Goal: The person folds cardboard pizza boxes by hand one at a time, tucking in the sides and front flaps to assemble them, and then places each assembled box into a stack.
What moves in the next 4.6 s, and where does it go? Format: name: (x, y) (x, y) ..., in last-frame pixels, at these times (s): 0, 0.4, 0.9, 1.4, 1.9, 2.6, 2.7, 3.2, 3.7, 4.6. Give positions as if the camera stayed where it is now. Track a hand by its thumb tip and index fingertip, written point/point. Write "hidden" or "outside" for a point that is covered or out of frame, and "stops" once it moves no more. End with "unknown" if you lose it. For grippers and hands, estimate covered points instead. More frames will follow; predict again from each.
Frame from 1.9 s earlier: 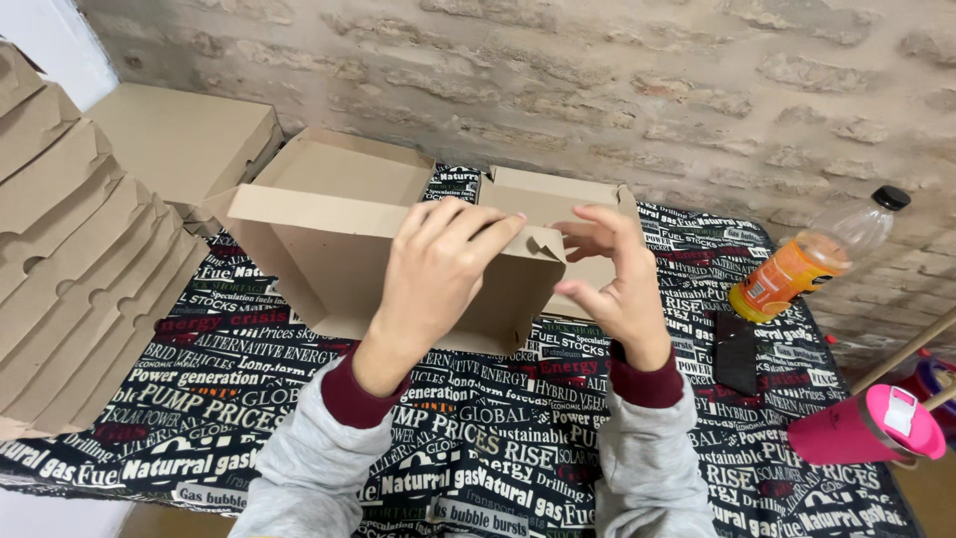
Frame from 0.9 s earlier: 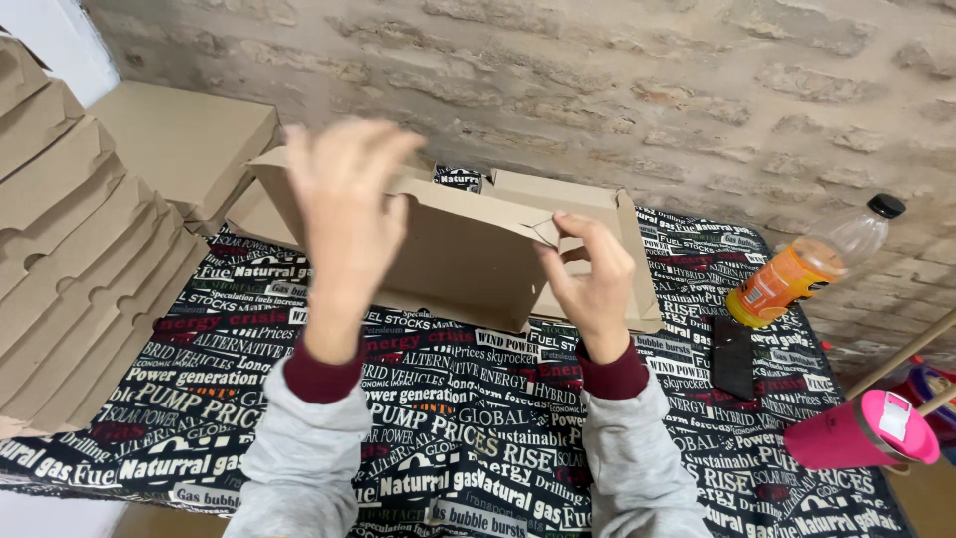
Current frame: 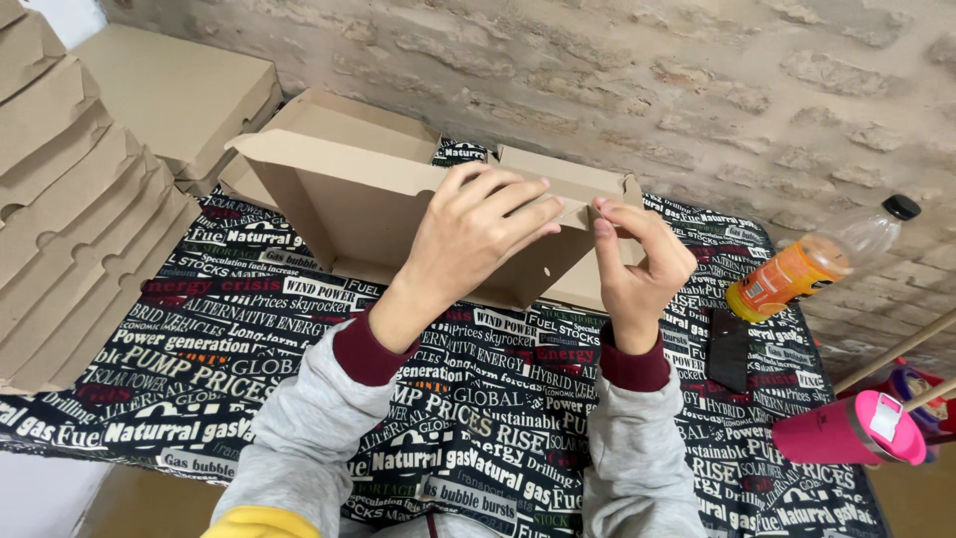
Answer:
brown cardboard pizza box lid with holes: (426, 224) (422, 220) (423, 215) (483, 184) (513, 198) (590, 229) (593, 228) (596, 227) (582, 220) (582, 218)
left hand: (559, 222)/(560, 205) (556, 211)/(555, 197) (536, 195)/(548, 164) (404, 143)/(477, 77) (376, 171)/(365, 152) (489, 239)/(480, 244) (492, 237)/(488, 242) (501, 245)/(498, 227) (488, 257)/(496, 245) (492, 269)/(485, 246)
right hand: (597, 213)/(598, 210) (596, 226)/(596, 209) (543, 257)/(549, 253) (519, 266)/(514, 265) (587, 221)/(585, 211) (648, 276)/(656, 257) (648, 276)/(658, 256) (642, 274)/(661, 249) (624, 270)/(643, 260) (594, 277)/(635, 249)

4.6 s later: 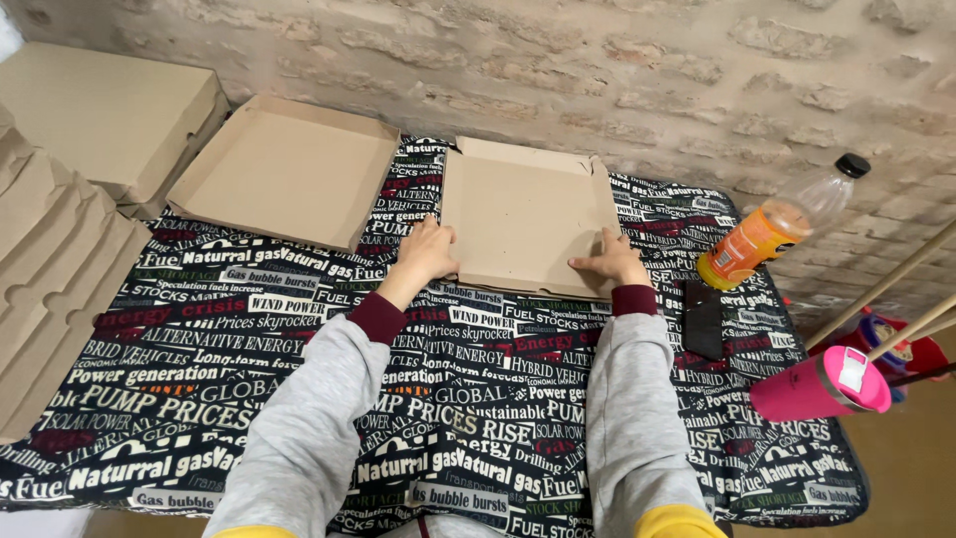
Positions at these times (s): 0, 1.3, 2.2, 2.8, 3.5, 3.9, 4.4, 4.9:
brown cardboard pizza box lid with holes: (527, 217) (492, 265) stops
brown cardboard pizza box tray: (287, 172) (359, 212) (302, 233) (349, 286) (361, 284) (392, 259) (285, 226) (360, 239)
left hand: (459, 268)/(451, 245) (441, 266)/(431, 271) (420, 188)/(455, 178) (491, 238)/(505, 220) (488, 250)/(511, 225) (267, 202)/(161, 86) (140, 131)/(170, 70) (393, 176)/(428, 160)
right hand: (563, 266)/(602, 233) (481, 220)/(484, 225) (461, 285)/(469, 221) (532, 236)/(536, 227) (536, 272)/(529, 222) (565, 232)/(542, 213) (469, 285)/(460, 266) (511, 228)/(515, 203)

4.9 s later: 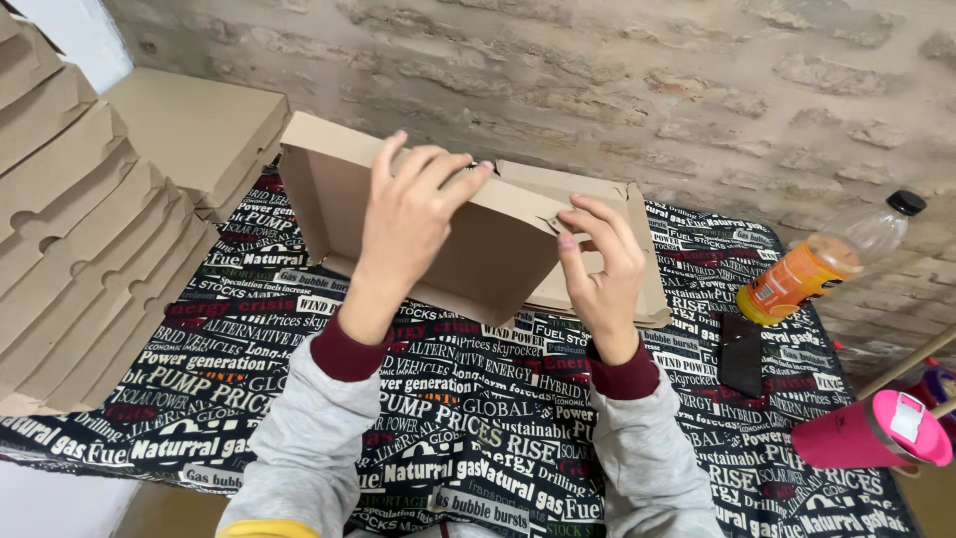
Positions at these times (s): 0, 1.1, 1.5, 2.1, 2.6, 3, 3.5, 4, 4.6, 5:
brown cardboard pizza box tray: (426, 232) (408, 233) (411, 239) (435, 222) (299, 208) (400, 261) (408, 262) (416, 260) (413, 257) (411, 238)
left hand: (456, 180)/(488, 167) (535, 240)/(544, 222) (520, 236)/(543, 219) (328, 169)/(303, 135) (192, 122)/(215, 100) (495, 180)/(510, 175) (530, 222)/(550, 212) (553, 240)/(561, 227) (520, 211)/(508, 182) (465, 166)/(439, 122)
right hand: (558, 231)/(563, 209) (558, 232)/(560, 232) (551, 241)/(554, 228) (586, 223)/(575, 214) (516, 290)/(493, 259) (554, 242)/(564, 191) (575, 231)/(578, 218) (585, 230)/(584, 230) (545, 299)/(546, 287) (529, 305)/(529, 304)

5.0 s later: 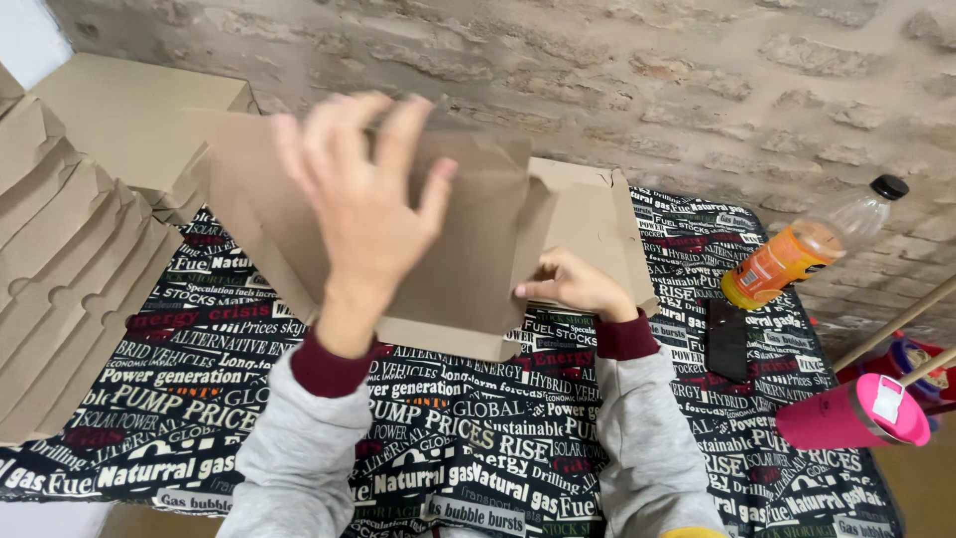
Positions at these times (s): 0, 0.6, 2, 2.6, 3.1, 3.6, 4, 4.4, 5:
brown cardboard pizza box tray: (391, 232) (467, 204) (508, 254) (396, 190) (265, 212) (387, 237) (380, 246) (375, 244) (372, 227)
left hand: (445, 158)/(416, 112) (375, 190)/(366, 174) (431, 223)/(467, 167) (256, 116)/(258, 94) (326, 142)/(345, 117) (499, 195)/(523, 183) (511, 222)/(519, 195) (520, 233)/(528, 211) (464, 192)/(453, 155)
right hand: (516, 297)/(515, 296) (571, 229)/(574, 207) (628, 237)/(613, 227) (563, 221)/(577, 224) (482, 277)/(488, 248) (548, 225)/(561, 199) (551, 214)/(551, 208) (573, 235)/(554, 219) (505, 288)/(505, 274)

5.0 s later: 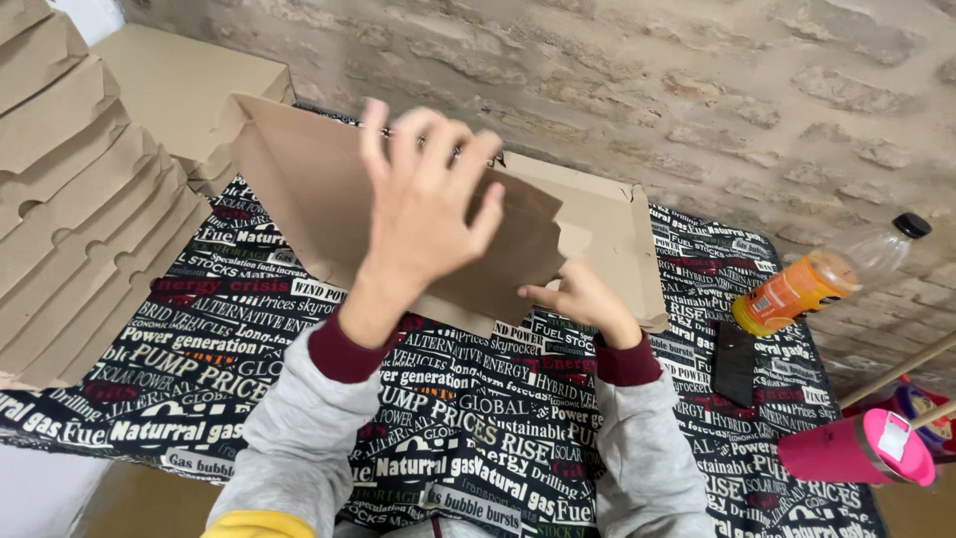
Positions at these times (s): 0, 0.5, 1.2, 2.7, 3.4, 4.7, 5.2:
brown cardboard pizza box tray: (400, 217) (470, 211) (577, 231) (538, 252) stops
brown cardboard pizza box lid: (182, 87) (182, 87) (182, 87) (182, 87) (164, 71) (306, 154) (327, 91)
brown cardboard pizza box tray: hidden hidden hidden hidden hidden (368, 250) (308, 184)
left hand: (495, 190)/(489, 152) (362, 200)/(361, 186) (494, 245)/(492, 209) (180, 153)/(189, 167) (197, 129)/(199, 144) (338, 226)/(339, 229) (371, 115)/(373, 114)
right hand: (521, 292)/(521, 278) (540, 253)/(542, 245) (660, 270)/(679, 244) (415, 322)/(410, 305) (413, 314)/(408, 302) (415, 317)/(410, 306) (429, 299)/(422, 284)

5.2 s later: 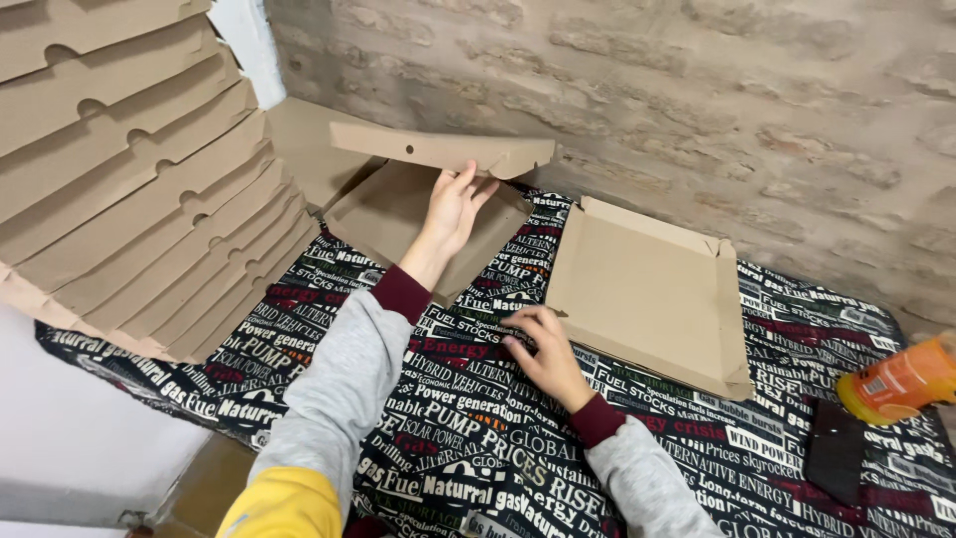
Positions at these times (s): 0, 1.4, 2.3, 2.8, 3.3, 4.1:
brown cardboard pizza box lid: (444, 149) (668, 220) (752, 219) (716, 231) (748, 232) (741, 233)
left hand: (473, 164)/(475, 163) (476, 249)/(453, 247) (568, 335)/(556, 334) (547, 320)/(542, 314) (554, 327)/(561, 295) (557, 309)/(555, 305)
right hand: (506, 338)/(500, 323) (803, 281)/(833, 287) (877, 304)/(940, 294) (867, 300)/(933, 289) (892, 308)/outside (888, 306)/outside

